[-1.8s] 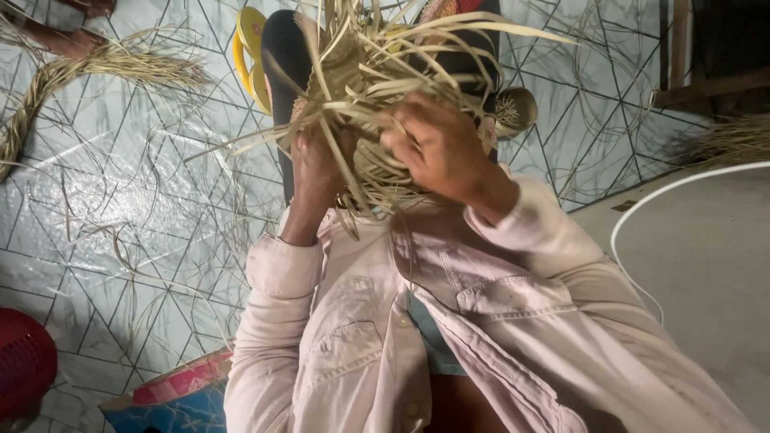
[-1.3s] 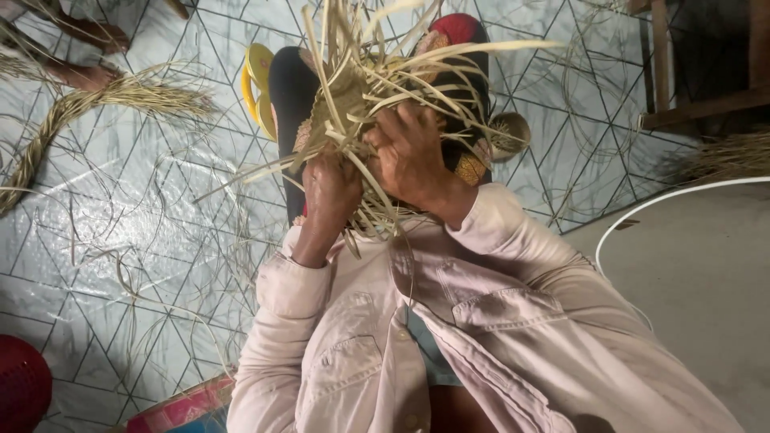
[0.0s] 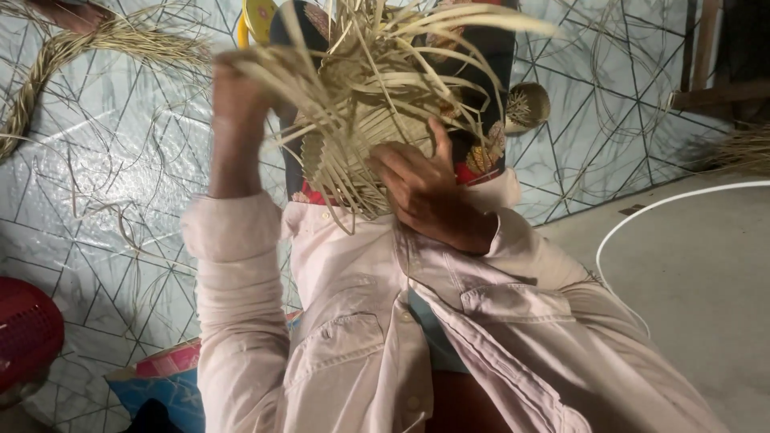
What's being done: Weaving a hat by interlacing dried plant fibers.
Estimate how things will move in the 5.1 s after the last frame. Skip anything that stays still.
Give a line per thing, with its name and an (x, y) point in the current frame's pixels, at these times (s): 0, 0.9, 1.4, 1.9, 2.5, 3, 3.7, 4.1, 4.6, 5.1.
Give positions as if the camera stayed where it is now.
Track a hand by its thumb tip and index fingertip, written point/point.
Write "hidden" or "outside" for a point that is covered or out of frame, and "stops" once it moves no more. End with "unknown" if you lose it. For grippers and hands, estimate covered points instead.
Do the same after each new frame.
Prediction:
left hand: (280, 55)/(293, 74) (332, 149)/(328, 137) (321, 150)/(325, 142) (323, 155)/(328, 144) (340, 148)/(341, 147) (339, 157)/(336, 145) (335, 157)/(329, 137) (332, 145)/(329, 133) (337, 146)/(329, 140) (328, 149)/(330, 142)
right hand: (385, 167)/(369, 160) (354, 153)/(333, 127) (417, 172)/(415, 163) (437, 164)/(442, 153) (417, 188)/(403, 172) (376, 116)/(380, 115) (366, 117)/(364, 112) (354, 130)/(333, 121) (351, 127)/(330, 127) (335, 130)/(330, 127)

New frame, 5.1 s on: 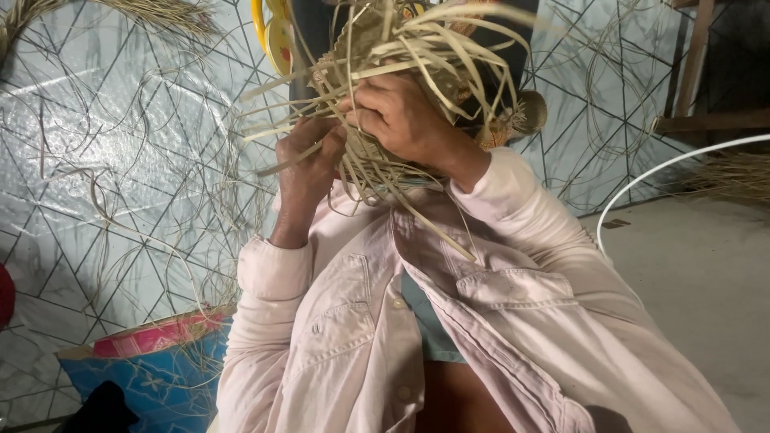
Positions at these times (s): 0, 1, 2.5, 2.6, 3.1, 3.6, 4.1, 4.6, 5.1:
left hand: (339, 133)/(340, 127) (338, 130)/(340, 129) (329, 151)/(340, 132) (329, 152)/(340, 135) (336, 138)/(337, 133) (341, 133)/(342, 131) (345, 133)/(350, 128) (343, 135)/(347, 134) (340, 127)/(343, 138)
right hand: (351, 114)/(346, 110) (349, 146)/(344, 144) (363, 139)/(350, 126) (363, 140)/(351, 127) (357, 144)/(352, 132) (351, 147)/(351, 136) (373, 112)/(374, 105) (464, 63)/(469, 50) (429, 215)/(432, 230)

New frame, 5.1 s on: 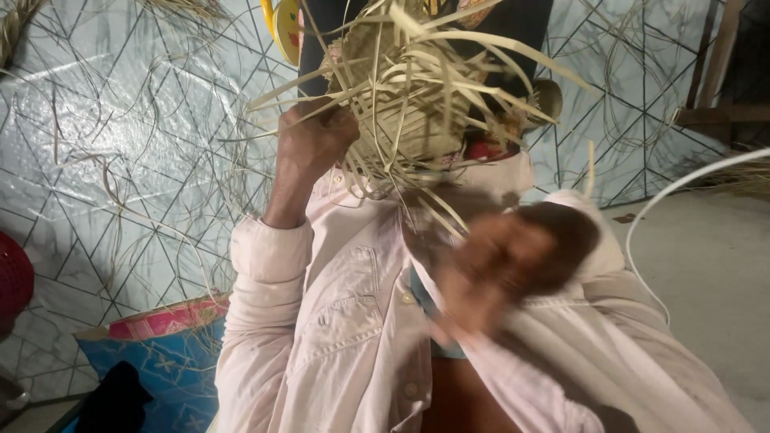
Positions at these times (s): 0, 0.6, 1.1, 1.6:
left hand: (345, 118)/(348, 130) (342, 123)/(350, 118) (357, 134)/(346, 112) (342, 120)/(340, 114)
right hand: (435, 212)/(438, 227) (383, 106)/(373, 110) (361, 103)/(369, 104) (342, 87)/(347, 85)

